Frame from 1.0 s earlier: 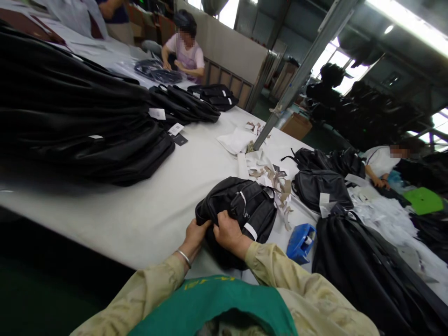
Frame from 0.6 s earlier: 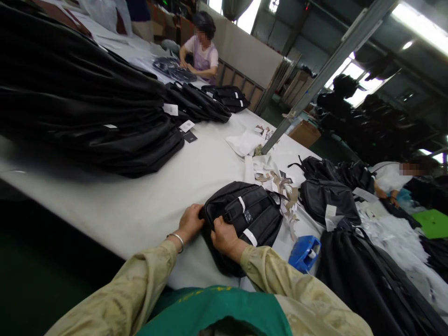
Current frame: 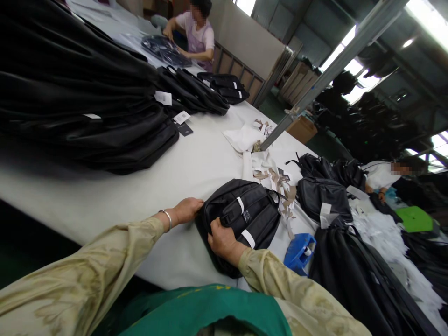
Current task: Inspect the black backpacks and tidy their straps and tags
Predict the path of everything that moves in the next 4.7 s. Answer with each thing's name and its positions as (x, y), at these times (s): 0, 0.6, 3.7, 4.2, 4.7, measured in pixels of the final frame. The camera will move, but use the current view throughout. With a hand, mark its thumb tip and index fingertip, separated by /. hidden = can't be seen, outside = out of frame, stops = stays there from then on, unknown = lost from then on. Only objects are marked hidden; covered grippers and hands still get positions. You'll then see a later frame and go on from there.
black backpack with white strap bands: (239, 222) (239, 217) (241, 204) (235, 211) (232, 218)
left hand: (197, 213)/(200, 215) (207, 211)/(203, 206) (241, 190)/(237, 185) (235, 193)/(233, 190) (227, 191)/(225, 192)
right hand: (211, 233)/(211, 228) (202, 243)/(201, 241) (260, 204)/(256, 199) (261, 211)/(258, 210) (260, 216)/(260, 217)

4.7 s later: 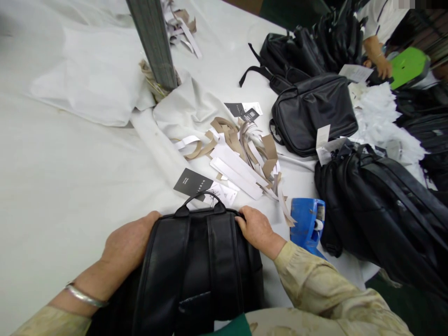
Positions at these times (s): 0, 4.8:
right hand: (238, 217)/(238, 215) outside

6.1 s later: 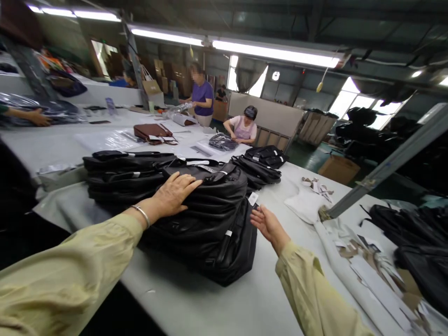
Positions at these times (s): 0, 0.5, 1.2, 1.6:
black backpack with loose straps: (204, 191) (202, 188) (190, 177) (140, 121)
left hand: (184, 204)/(200, 182) (181, 202)/(194, 190) (164, 191)/(176, 180) (111, 124)/(112, 110)
right hand: (259, 204)/(256, 208) (238, 176)/(232, 184) (232, 172)/(231, 172) (201, 108)/(203, 111)

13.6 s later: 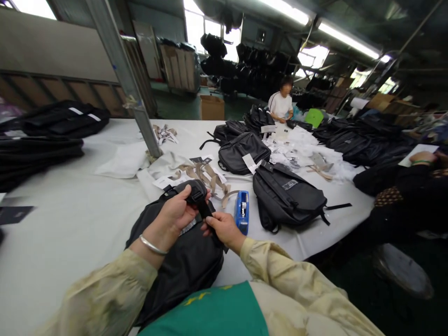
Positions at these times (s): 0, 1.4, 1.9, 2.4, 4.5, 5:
black backpack with loose straps: (175, 257) (189, 218) (179, 241) (170, 248) (150, 239) (143, 251)
white and brown paper strip: hidden hidden hidden hidden (223, 239) (212, 252)
left hand: (190, 188)/(202, 187) (187, 181)/(190, 178) (184, 180)/(186, 179) unknown
right hand: (204, 218)/(205, 225) (203, 232)/(213, 230) unknown

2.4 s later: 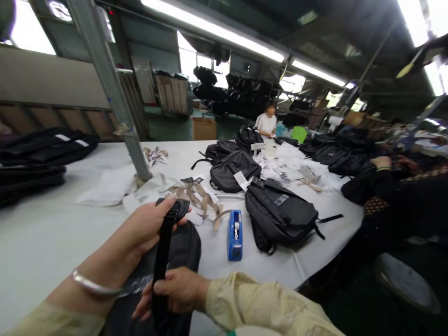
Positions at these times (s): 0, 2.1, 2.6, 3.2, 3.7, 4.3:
black backpack with loose straps: (158, 280) (135, 272) (126, 287) (130, 272) (125, 285) (119, 301)
white and brown paper strip: hidden (217, 264) (205, 281) (176, 284) (145, 287) (183, 274)
right hand: (150, 288)/(146, 296) (228, 287)/(220, 282) (213, 284)/(214, 282) (169, 282)/(169, 287) (170, 284)/(176, 286) (177, 275)/(177, 267)

